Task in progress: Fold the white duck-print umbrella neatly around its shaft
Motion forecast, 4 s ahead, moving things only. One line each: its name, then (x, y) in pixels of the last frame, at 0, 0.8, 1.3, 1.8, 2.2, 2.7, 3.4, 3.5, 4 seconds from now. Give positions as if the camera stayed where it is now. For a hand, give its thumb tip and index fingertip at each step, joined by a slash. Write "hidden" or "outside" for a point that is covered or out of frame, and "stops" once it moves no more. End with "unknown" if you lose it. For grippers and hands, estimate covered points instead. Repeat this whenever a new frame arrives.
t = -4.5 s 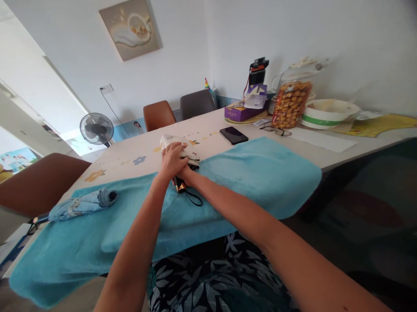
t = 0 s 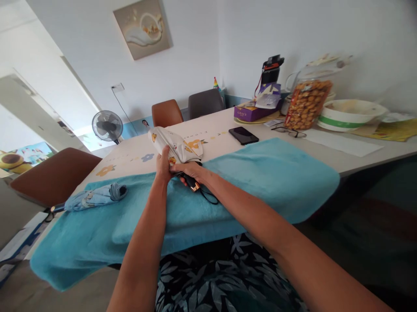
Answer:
white duck-print umbrella: (176, 152) (178, 147) (186, 146) (187, 148) (179, 147) (185, 146) (187, 141) (184, 143) (173, 151)
left hand: (169, 145)/(173, 148) (172, 146)/(178, 147) (184, 149)/(176, 142) (170, 150)/(171, 145) (153, 153)/(153, 153) unknown
right hand: (168, 168)/(175, 172) (165, 165)/(167, 166) (175, 163)/(177, 168) (173, 166)/(179, 166) (177, 153)/(181, 161) (182, 154)/(184, 156) (176, 160)/(181, 164) (175, 161)/(180, 166) (173, 174)/(178, 179)

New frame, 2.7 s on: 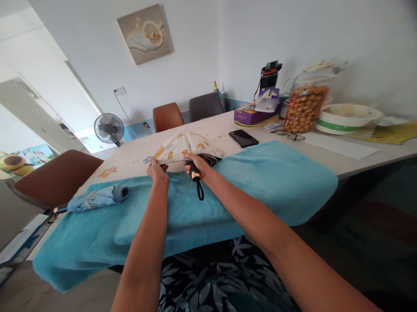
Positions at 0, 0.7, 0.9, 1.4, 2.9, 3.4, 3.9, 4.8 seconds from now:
white duck-print umbrella: (186, 148) (188, 144) (185, 145) (174, 154) (181, 149) (183, 149) (190, 153) (180, 152)
right hand: (183, 156)/(185, 159) (177, 162)/(182, 166) (176, 163)/(181, 168) (174, 176)/(179, 181) (171, 166)/(176, 172) (171, 167)/(176, 171) (175, 163)/(178, 166) unknown

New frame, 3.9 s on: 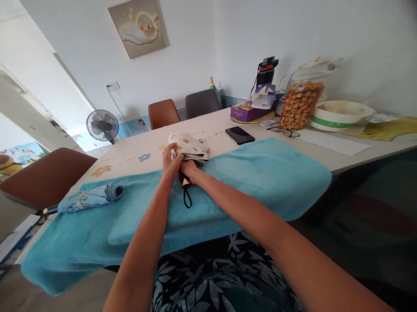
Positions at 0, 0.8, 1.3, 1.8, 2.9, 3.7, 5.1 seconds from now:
white duck-print umbrella: (186, 150) (176, 149) (178, 148) (187, 143) (166, 151) (165, 150) (167, 154)
left hand: (182, 156)/(179, 145) (150, 155)/(150, 155) (153, 158)/(151, 157) (147, 159)/(145, 156) unknown

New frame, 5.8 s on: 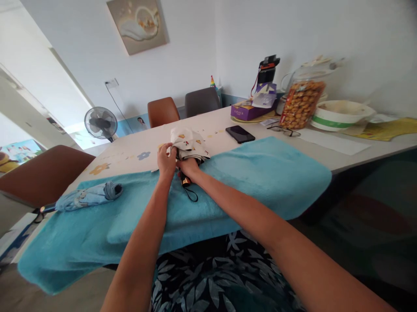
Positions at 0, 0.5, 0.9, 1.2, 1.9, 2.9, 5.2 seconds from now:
white duck-print umbrella: (184, 147) (175, 148) (174, 146) (177, 144) (189, 140) (170, 152) (182, 149)
left hand: (173, 149)/(173, 144) (153, 149)/(154, 149) (147, 152)/(147, 153) (147, 151)/(148, 152) (153, 152)/(151, 146) (157, 142)/(163, 141) (182, 154)/(181, 145)

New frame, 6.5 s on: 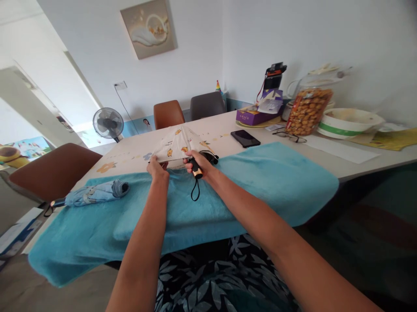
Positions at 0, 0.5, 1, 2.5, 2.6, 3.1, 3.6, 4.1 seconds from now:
white duck-print umbrella: (182, 146) (192, 143) (178, 149) (187, 146) (184, 148) (181, 147) (187, 149) (187, 149)
left hand: (156, 156)/(155, 156) (165, 151)/(164, 145) (169, 145)/(171, 142) (176, 146)/(180, 148) (177, 146)/(182, 148) (178, 146)/(179, 146) (192, 157)/(185, 142) (172, 154)/(170, 148)
right hand: (185, 153)/(186, 154) (183, 157)/(186, 162) (173, 168)/(178, 174) (175, 165)/(178, 168) (174, 167)/(177, 171) (172, 170)/(176, 172) (176, 162)/(178, 166) (176, 168)/(180, 166)

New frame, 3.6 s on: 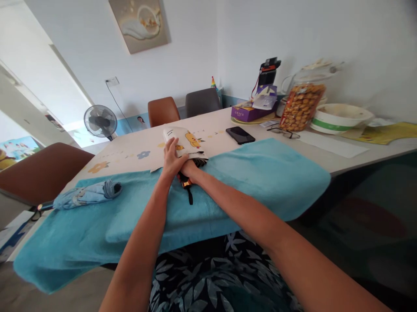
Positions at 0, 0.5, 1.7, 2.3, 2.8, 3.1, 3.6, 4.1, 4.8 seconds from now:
white duck-print umbrella: (182, 146) (181, 146) (175, 145) (185, 140) (170, 149) (166, 153) (164, 155) (179, 144) (179, 145)
left hand: (186, 155)/(179, 140) (166, 152)/(164, 146) (147, 154)/(145, 151) (175, 144)/(174, 138) (160, 142)/(164, 139) (156, 145)/(161, 140) (138, 146)/(147, 140) (167, 146)/(171, 146) (170, 145)/(175, 147)
right hand: (171, 161)/(172, 164) (170, 166)/(175, 165) (178, 152)/(179, 156) (172, 157)/(178, 160) (165, 169)/(173, 174) (164, 170)/(166, 168) (165, 180)/(169, 177) (168, 164)/(173, 166) (164, 168)/(169, 170)

